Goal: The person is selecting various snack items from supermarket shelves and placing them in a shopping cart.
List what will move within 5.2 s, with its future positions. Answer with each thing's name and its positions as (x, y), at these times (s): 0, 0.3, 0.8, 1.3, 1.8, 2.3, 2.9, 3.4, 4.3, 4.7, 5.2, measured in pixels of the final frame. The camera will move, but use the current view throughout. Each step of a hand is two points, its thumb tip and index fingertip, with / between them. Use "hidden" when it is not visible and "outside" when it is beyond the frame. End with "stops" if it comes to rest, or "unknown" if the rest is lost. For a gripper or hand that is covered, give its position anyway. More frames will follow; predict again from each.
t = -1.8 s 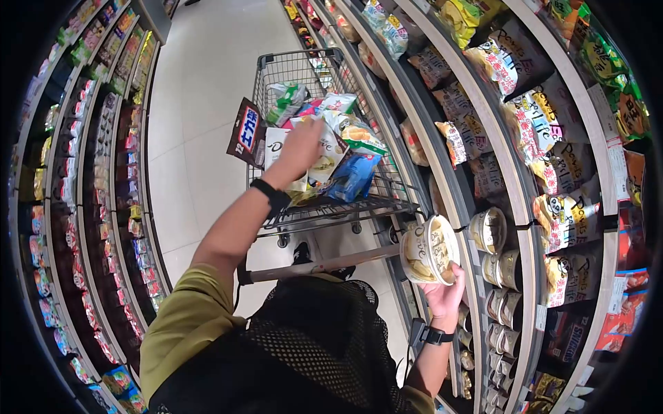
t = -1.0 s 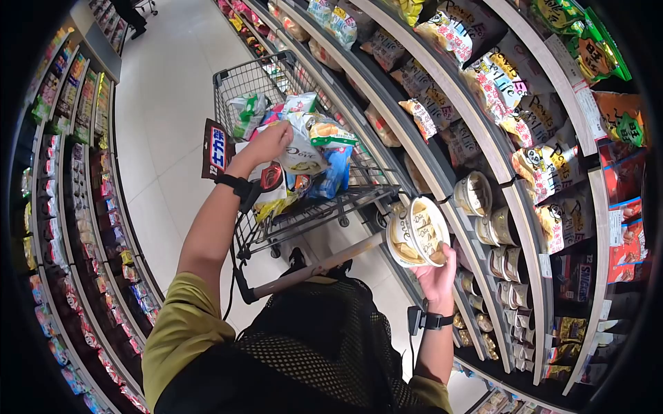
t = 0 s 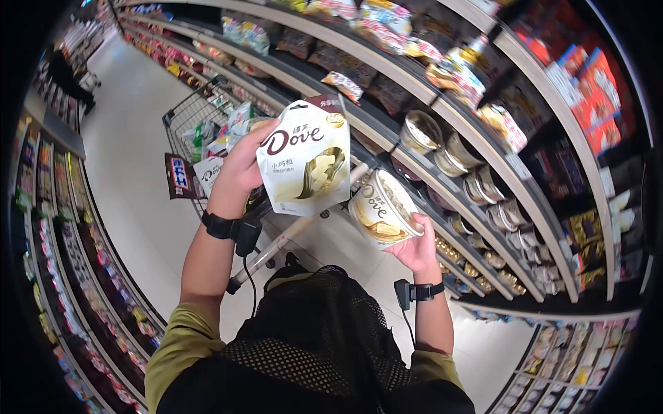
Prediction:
round Dove chocolate tub: (385, 209) (428, 241) (425, 310) (437, 325) (442, 292) (440, 275) (440, 276) (443, 271) (435, 256) (440, 271) (437, 259)
white and gold Dove chocolate pouch: (306, 155) (359, 202) (411, 263) (428, 274) (440, 255) (415, 208) (416, 204) (411, 213) (411, 200) (425, 220) (418, 225)
left hand: (276, 120)/(296, 116) (334, 155)/(354, 158) (412, 224)/(422, 227) (431, 237)/(441, 245) (429, 220)/(442, 239) (404, 219)/(404, 216) (404, 209)/(406, 198) (391, 212)/(399, 201) (389, 196)/(399, 191) (401, 215)/(407, 207) (404, 217)/(411, 215)
right hand: (418, 210)/(388, 202) (457, 247)/(430, 232) (455, 302)/(436, 288) (468, 314)/(444, 298) (471, 293)/(452, 271) (469, 276)/(452, 256) (467, 278)/(447, 262) (468, 272)/(449, 255) (459, 266)/(438, 247) (461, 272)/(443, 249) (462, 266)/(442, 245)

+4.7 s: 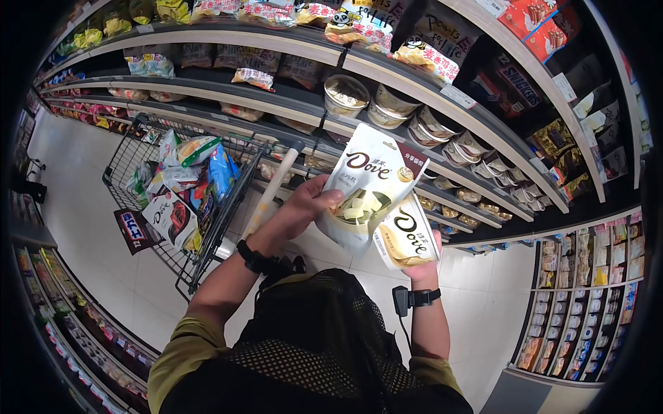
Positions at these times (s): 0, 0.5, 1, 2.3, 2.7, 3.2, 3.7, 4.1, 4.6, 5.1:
round Dove chocolate tub: (407, 234) (399, 223) (392, 226) (370, 209) (371, 217) (371, 228) (389, 209) (387, 210) (382, 219) (375, 214)
white and gold Dove chocolate pouch: (370, 187) (367, 194) (358, 194) (346, 155) (359, 153) (365, 162) (368, 168) (368, 164) (367, 171) (352, 172)
left hand: (340, 192)/(345, 181) (347, 192)/(355, 187) (331, 196)/(354, 197) (337, 176)/(338, 156) (345, 180)/(347, 161) (354, 192)/(355, 180) (362, 191)/(361, 174) (354, 187)/(359, 174) (360, 191)/(371, 183) (347, 187)/(355, 181)
right hand: (430, 229)/(402, 211) (429, 222)/(400, 207) (422, 219)/(391, 208) (401, 209)/(376, 202) (406, 202)/(378, 201) (411, 204)/(374, 209) (415, 215)/(387, 205) (416, 214)/(395, 205) (412, 214)/(390, 211) (401, 216)/(375, 214)

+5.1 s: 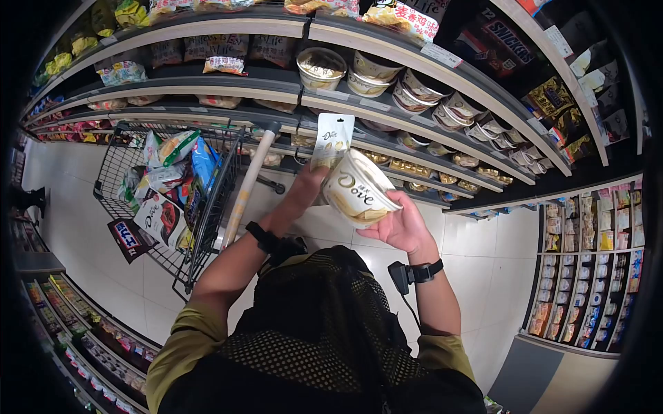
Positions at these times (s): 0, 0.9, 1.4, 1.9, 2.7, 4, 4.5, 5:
round Dove chocolate tub: (360, 189) (366, 185) (389, 173) (397, 182) (389, 191) (376, 207) (377, 202) (386, 204)
white and gold Dove chocolate pouch: (331, 147) (332, 149) (301, 152) (303, 156) (313, 159) (335, 190) (328, 184) (316, 167)
left hand: (327, 164)/(336, 156) (326, 161)/(332, 153) (294, 156)/(305, 153) (293, 159)/(306, 152) (299, 164)/(311, 157) (326, 176)/(351, 182) (328, 202)/(338, 193) (303, 186)/(314, 174)
right hand: (389, 189)/(361, 190) (399, 191)/(367, 189) (416, 178)/(380, 171) (423, 182)/(380, 176) (417, 197)/(396, 186) (408, 207)/(384, 200) (407, 204)/(386, 197) (414, 209)/(391, 201)

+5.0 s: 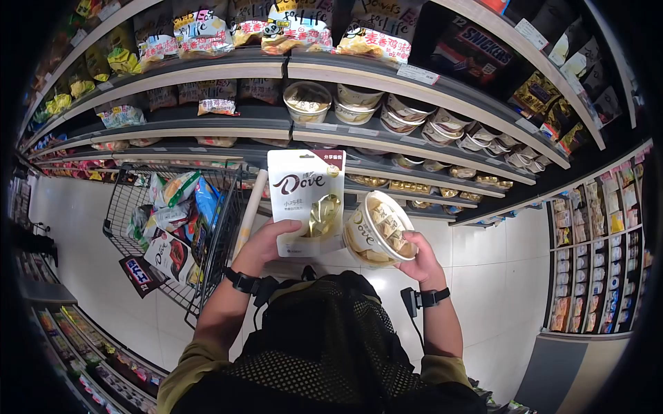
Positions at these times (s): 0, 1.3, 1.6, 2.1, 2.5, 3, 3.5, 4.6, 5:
round Dove chocolate tub: (379, 230) (343, 215) (339, 211) (295, 229) (296, 216) (193, 203) (151, 245) (182, 219) (191, 217)
white and gold Dove chocolate pouch: (307, 202) (165, 258) (162, 258) (150, 271) stops
left hand: (297, 221)/(308, 207) (168, 260)/(166, 258) (171, 253)/(164, 246) (272, 226)/(271, 213) (268, 213)/(283, 208) (173, 215)/(190, 208) (140, 248)/(150, 247) (171, 221)/(179, 221) (177, 218)/(191, 221)
right hand: (406, 232)/(385, 226) (367, 212)/(353, 204) (363, 208)/(350, 201) (318, 217)/(310, 201) (353, 200)/(327, 197) (369, 204)/(351, 200) (367, 204)/(352, 202) unknown

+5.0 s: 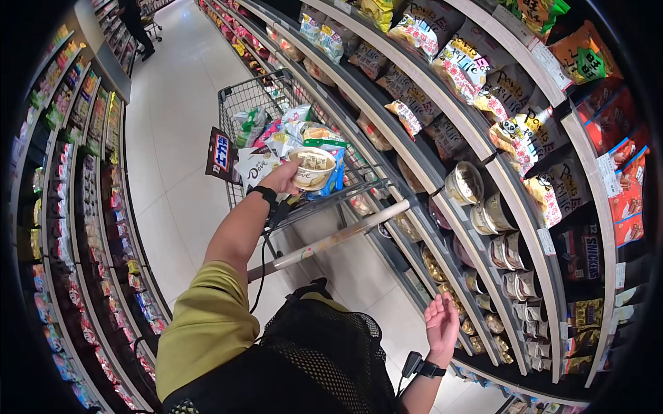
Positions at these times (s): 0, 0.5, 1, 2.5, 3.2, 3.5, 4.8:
round Dove chocolate tub: (312, 168) (302, 174) (311, 176) (317, 205) (325, 228) (327, 235) (470, 289)
wire shopping cart: (297, 164) (297, 164) (306, 168) (306, 201) stops
left hand: (300, 156)/(306, 170) (291, 169)/(287, 179) (336, 230)/(327, 218) (319, 201)/(309, 194) (328, 249)/(322, 208) (327, 255)/(329, 213) (438, 306)/(466, 307)

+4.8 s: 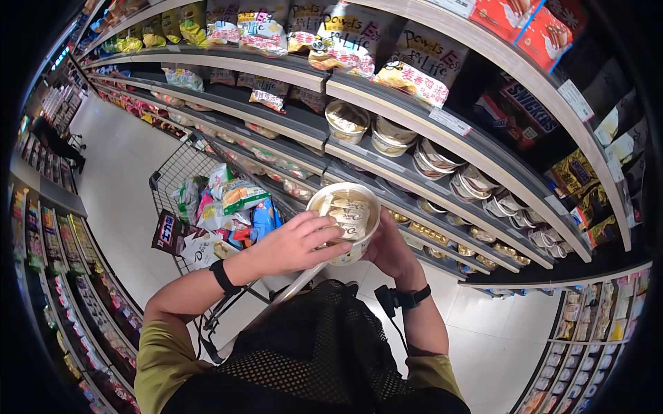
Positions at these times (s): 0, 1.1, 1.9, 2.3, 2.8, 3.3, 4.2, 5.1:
round Dove chocolate tub: (344, 220) (330, 175) (341, 115) (349, 122) (349, 121) stops
wire shopping cart: (226, 223) (226, 223) (226, 223) (226, 223) (226, 223) (226, 223) (231, 227) (199, 207)
left hand: (320, 253)/(348, 242) (316, 173)/(325, 186) (331, 91)/(334, 108) (337, 101)/(339, 104) (335, 99)/(337, 108) (297, 178)/(298, 179) (252, 327)/(246, 326) (203, 293)/(198, 284)
right hand: (384, 204)/(350, 208) (389, 211)/(376, 202) (429, 264)/(423, 257) (431, 272)/(425, 265) (427, 264)/(420, 258) (394, 258)/(394, 251) (326, 245)/(324, 227) (266, 210)/(263, 206)

